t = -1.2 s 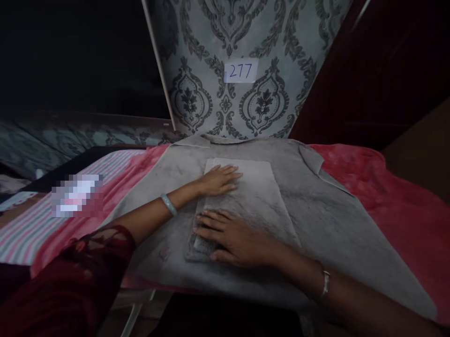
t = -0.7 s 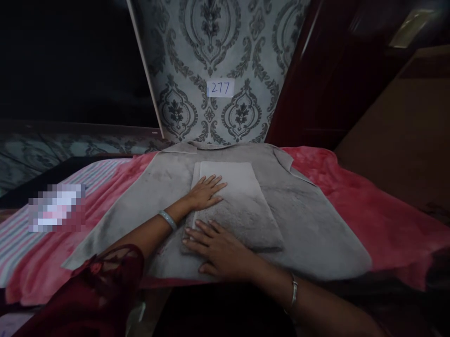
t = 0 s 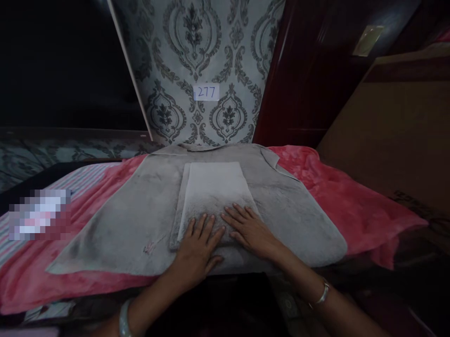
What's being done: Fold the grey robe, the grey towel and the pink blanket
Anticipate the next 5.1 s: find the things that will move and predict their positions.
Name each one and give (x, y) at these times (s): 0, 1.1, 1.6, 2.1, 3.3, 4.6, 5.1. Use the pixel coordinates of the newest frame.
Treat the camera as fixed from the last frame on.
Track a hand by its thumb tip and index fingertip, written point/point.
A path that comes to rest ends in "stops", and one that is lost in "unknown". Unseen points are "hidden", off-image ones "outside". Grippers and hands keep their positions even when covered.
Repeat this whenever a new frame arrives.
left hand: (218, 254)/(225, 229) (241, 253)/(245, 236) (211, 252)/(217, 233) (200, 258)/(205, 240) (203, 261)/(205, 240) (183, 244)/(189, 229) (170, 232)/(176, 221)
right hand: (230, 234)/(220, 217) (222, 185)/(219, 175) (208, 204)/(199, 194) (189, 189)/(185, 181) (183, 187)/(181, 179) (283, 236)/(273, 233) unknown

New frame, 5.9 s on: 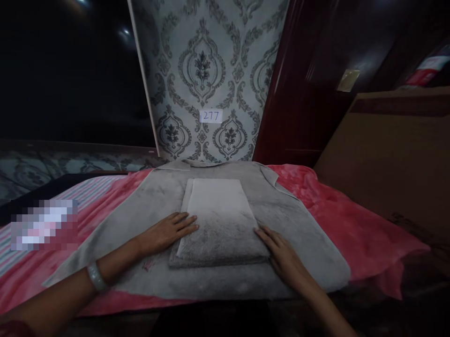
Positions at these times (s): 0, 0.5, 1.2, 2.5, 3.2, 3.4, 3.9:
folded grey towel: (218, 217) (218, 217) (220, 203) (213, 207) (213, 211) (213, 215) (209, 215)
left hand: (179, 231)/(200, 228) (176, 231)/(196, 226) (185, 207)/(191, 198) (196, 191)/(191, 194) (192, 200)/(187, 203) (189, 208)/(186, 208) (183, 209)/(184, 204)
right hand: (276, 253)/(255, 228) (265, 243)/(249, 227) (256, 210)/(249, 202) (235, 192)/(243, 186) (239, 204)/(244, 197) (241, 212)/(240, 207) (239, 219)/(241, 206)

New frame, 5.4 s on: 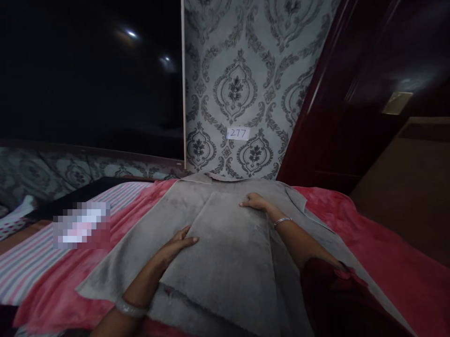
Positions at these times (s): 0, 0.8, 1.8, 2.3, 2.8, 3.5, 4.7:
folded grey towel: (228, 243) (244, 249) stops
right hand: (239, 206)/(244, 204) (287, 255)/(286, 261) (260, 249)/(262, 233) (259, 247)/(262, 232) (263, 227)/(261, 216) (266, 227)/(264, 215) (270, 236)/(265, 220)

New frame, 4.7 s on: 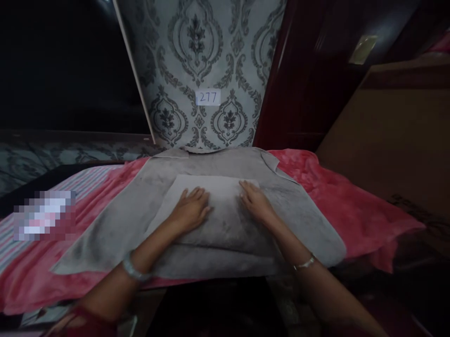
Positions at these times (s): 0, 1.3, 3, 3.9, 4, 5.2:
folded grey towel: (211, 208) (211, 208) (211, 208) (211, 207) (210, 206) (210, 178)
left hand: (206, 206)/(207, 195) (250, 195)/(251, 183) (181, 219)/(177, 203) (156, 228)/(168, 216) (156, 225)/(166, 213) (158, 148)/(157, 151)
right hand: (240, 196)/(237, 184) (266, 177)/(268, 169) (261, 203)/(256, 192) (262, 244)/(256, 223) (264, 243)/(255, 224) (277, 155)/(270, 157)

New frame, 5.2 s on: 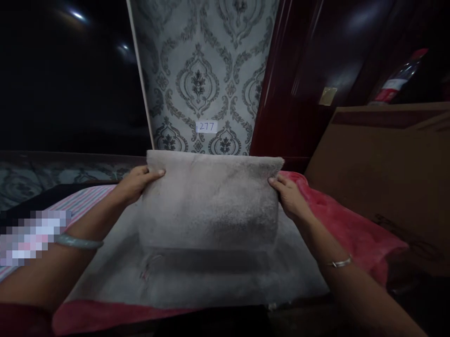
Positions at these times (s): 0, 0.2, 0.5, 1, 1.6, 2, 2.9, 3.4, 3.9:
folded grey towel: (211, 199) (208, 218) (208, 228) stops
left hand: (166, 172)/(163, 174) (177, 191)/(169, 194) (175, 206)/(171, 207) (225, 219)/(223, 207) (181, 214)/(175, 204) (217, 241)/(215, 222) (195, 263)/(199, 239) (190, 270)/(192, 243) (210, 214)/(211, 202)
right hand: (268, 179)/(263, 180) (250, 196)/(246, 200) (248, 214)/(247, 204) (230, 217)/(229, 206) (230, 217)/(228, 206) (223, 232)/(222, 217) (249, 266)/(238, 251) (218, 268)/(211, 245) (233, 204)/(231, 193)

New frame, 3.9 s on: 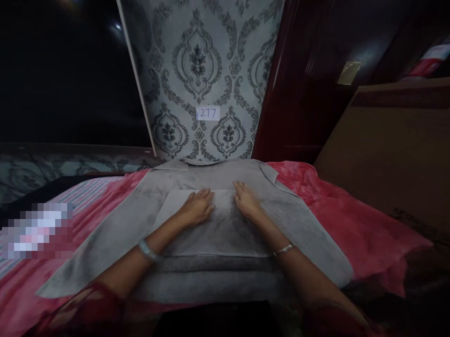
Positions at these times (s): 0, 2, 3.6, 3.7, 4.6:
folded grey towel: (211, 223) (207, 219) (198, 224) (200, 223) (198, 228)
left hand: (211, 208)/(213, 195) (152, 224)/(157, 216) (183, 201)/(179, 204) (181, 203)/(179, 208) (180, 202)/(179, 206)
right hand: (236, 197)/(233, 185) (244, 162)/(241, 154) (233, 201)/(235, 193) (234, 208)/(233, 197) (225, 204)/(223, 192)

